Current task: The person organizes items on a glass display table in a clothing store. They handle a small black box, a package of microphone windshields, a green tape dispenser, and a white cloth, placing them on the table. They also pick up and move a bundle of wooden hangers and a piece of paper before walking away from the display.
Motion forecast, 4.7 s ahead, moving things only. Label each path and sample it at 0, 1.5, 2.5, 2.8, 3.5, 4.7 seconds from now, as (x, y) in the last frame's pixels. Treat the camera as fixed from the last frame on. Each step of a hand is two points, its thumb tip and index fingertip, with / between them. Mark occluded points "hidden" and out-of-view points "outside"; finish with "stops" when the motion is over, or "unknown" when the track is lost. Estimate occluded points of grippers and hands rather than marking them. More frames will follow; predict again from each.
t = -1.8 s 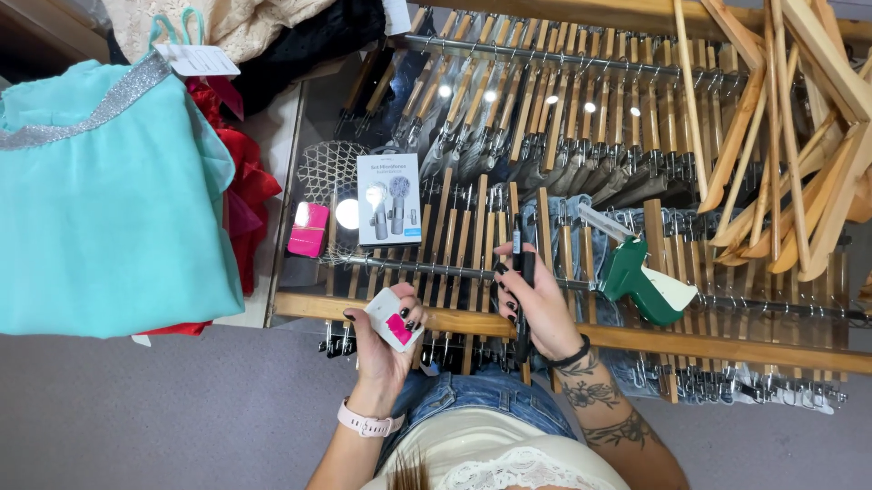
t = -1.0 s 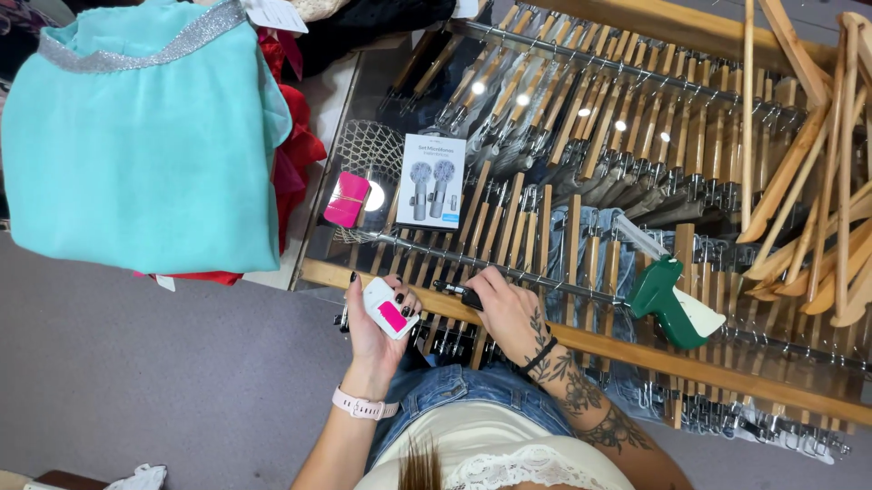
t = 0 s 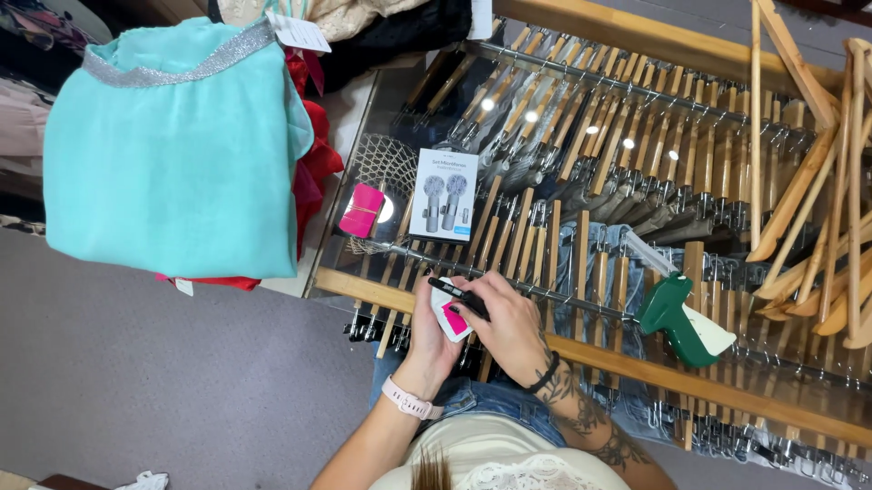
white tags with pink label: (451, 313) (449, 296) (397, 299) (382, 310) (373, 311) (368, 295)
black markers: (463, 298) (471, 299) (414, 307) (401, 313) (393, 317) (386, 302)
green tagging gun: (681, 318) (681, 318) (614, 224) (527, 167) (470, 96) (437, 120)
left hand: (425, 272)/(457, 277) (469, 278)/(480, 276) (423, 285)/(419, 279) (415, 295)/(408, 289) (412, 298)/(409, 291) (406, 285)/(404, 277)
right hand: (456, 307)/(462, 292) (459, 249)/(465, 215) (600, 254)/(646, 201) (542, 183)/(498, 144) (471, 103)/(473, 111) (449, 145)/(460, 120)

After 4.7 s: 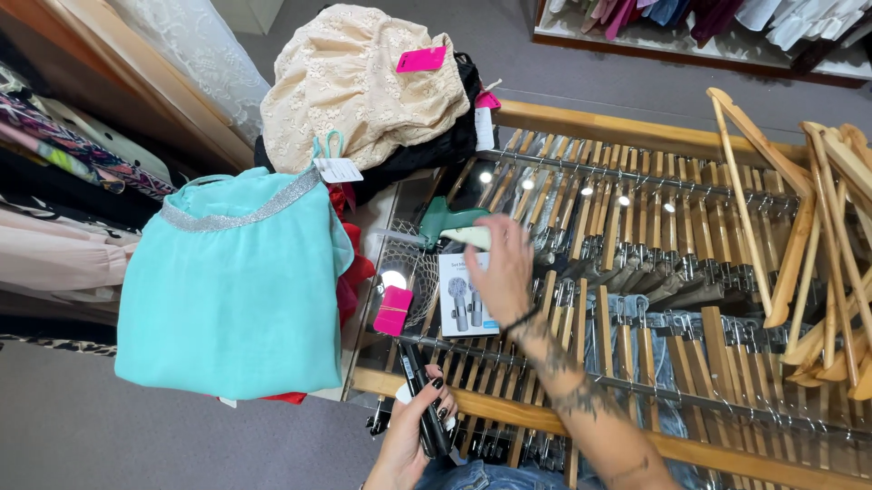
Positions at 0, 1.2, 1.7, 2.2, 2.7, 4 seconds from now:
white tags with pink label: (406, 395) (419, 417) (364, 416) (328, 430) (346, 437) hidden
black markers: (424, 400) (436, 422) (381, 424) (347, 440) (362, 451) (465, 423)
microphone box: (466, 295) (663, 336) (576, 394) stops
left hand: (441, 381)/(438, 373) (454, 407)/(450, 396) (402, 410)/(400, 400) (367, 426)/(369, 415) (386, 449)/(390, 436) (492, 418)/(492, 414)
right hand: (469, 246)/(477, 224) (639, 325)/(644, 288) (555, 338)/(574, 304) (381, 443)/(393, 385) (562, 363)/(567, 349) (538, 438)/(555, 409)

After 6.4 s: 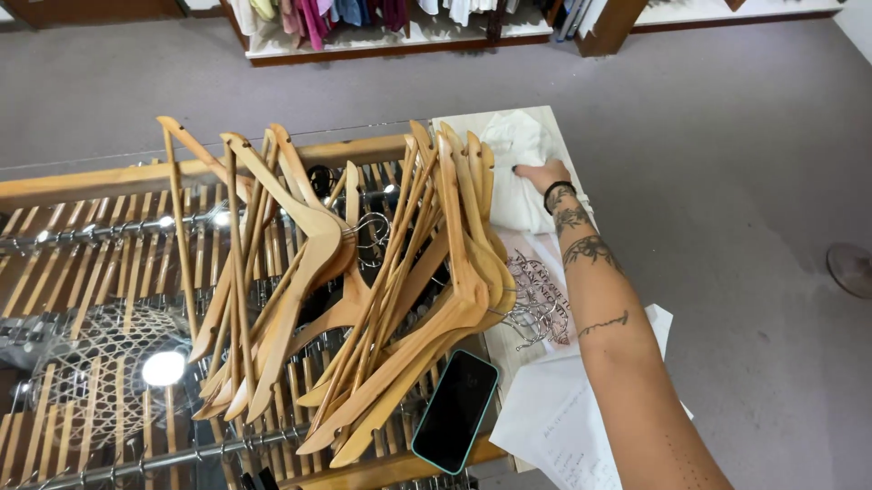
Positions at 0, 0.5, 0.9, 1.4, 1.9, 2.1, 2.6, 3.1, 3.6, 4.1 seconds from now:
folded white garment: (519, 170) (625, 45) (308, 230) outside outside outside outside outside outside outside
right hand: (511, 171)/(541, 168) (661, 44)/(659, 8) unknown

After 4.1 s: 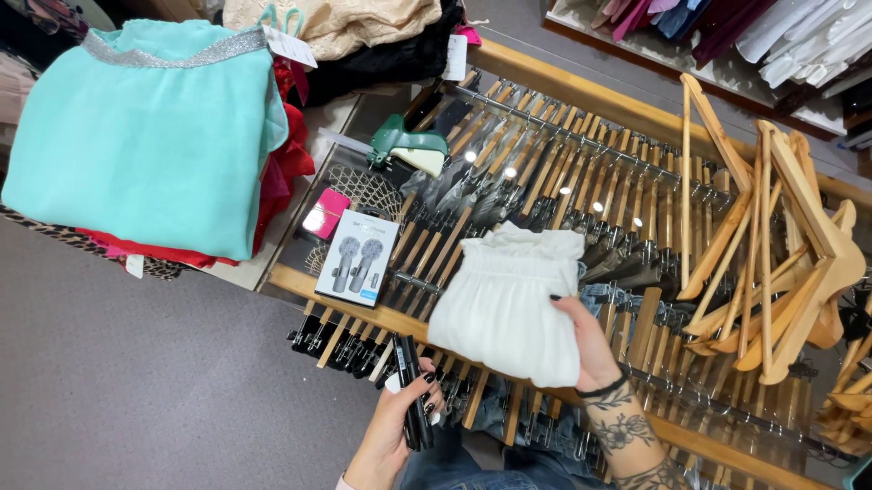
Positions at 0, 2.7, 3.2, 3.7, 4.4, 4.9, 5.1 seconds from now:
white tags with pink label: (394, 384) hidden hidden hidden hidden (640, 425) (661, 427)
black markers: (413, 392) (540, 357) (558, 370) (575, 384) (562, 391) (651, 413) (672, 421)
left hand: (434, 376)/(431, 369) (543, 368)/(560, 370) unknown
right hand: (549, 298)/(529, 280) outside outside outside outside outside outside

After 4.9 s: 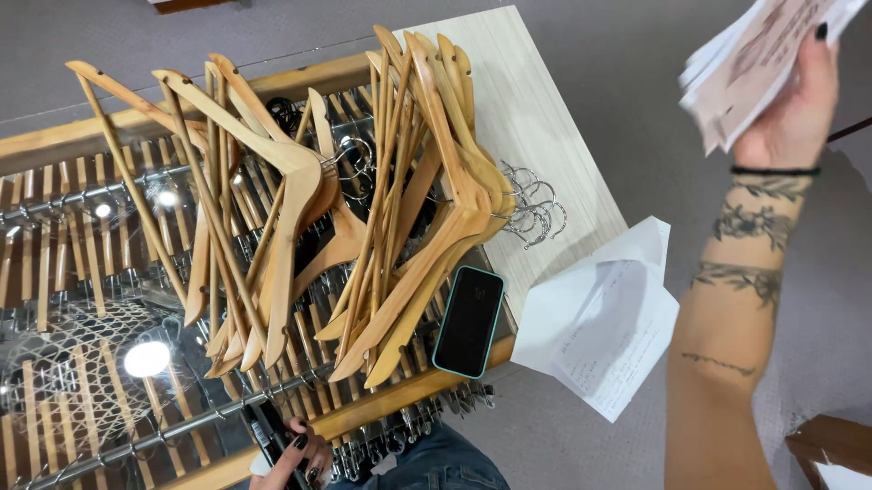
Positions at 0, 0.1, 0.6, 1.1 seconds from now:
white tags with pink label: (260, 465) (266, 459) (250, 474) outside
black markers: (275, 438) (284, 438) (267, 457) outside
stack of pink printed cards: (756, 61) (711, 74) (555, 136) (492, 316)
left hand: (299, 440)/(305, 429) (304, 432)/(309, 424) (290, 443)/(292, 435) outside/(122, 478)
right hand: (802, 40)/(804, 0) (738, 77)/(779, 36) (561, 140)/(567, 125) (520, 270)/(513, 298)

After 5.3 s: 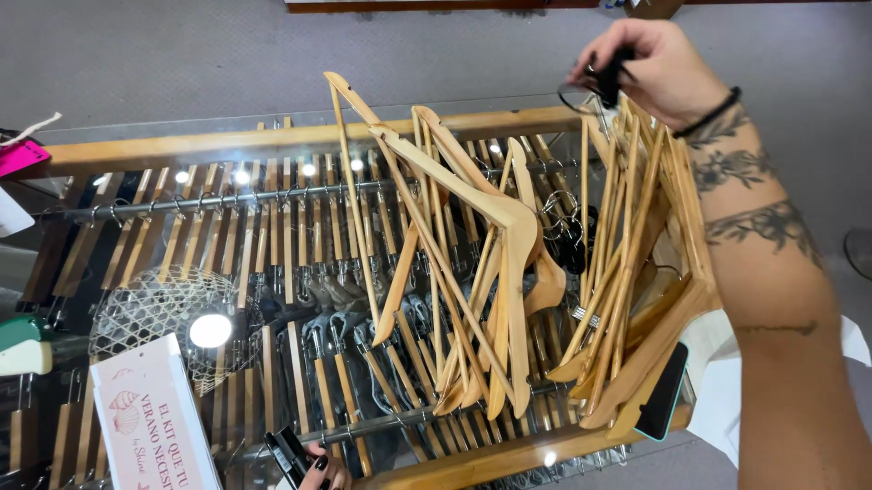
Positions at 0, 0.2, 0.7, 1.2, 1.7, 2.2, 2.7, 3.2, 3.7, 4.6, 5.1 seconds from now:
white tags with pink label: hidden (296, 481) (294, 480) hidden hidden hidden outside (283, 481) stops
black markers: hidden (309, 457) (315, 471) outside outside (258, 482) (285, 474) (299, 460) (309, 459) stops
black cord bundle: (605, 78) (608, 206) (523, 265) (493, 273) (457, 279) (555, 242) (566, 226) (574, 213) (580, 203) hidden hidden
bundle of wooden hangers: (463, 252) (463, 252) (459, 259) (436, 248) (424, 236) (433, 243) stops
right hand: (595, 68)/(595, 69) (586, 205)/(569, 195) (523, 250)/(529, 252) (499, 260)/(507, 257) (471, 274)/(479, 261) (559, 239)/(541, 217) (582, 231)/(586, 242) (579, 232)/(577, 232) (585, 195)/(570, 192) (568, 203)/(563, 196) (577, 196)/(571, 195)

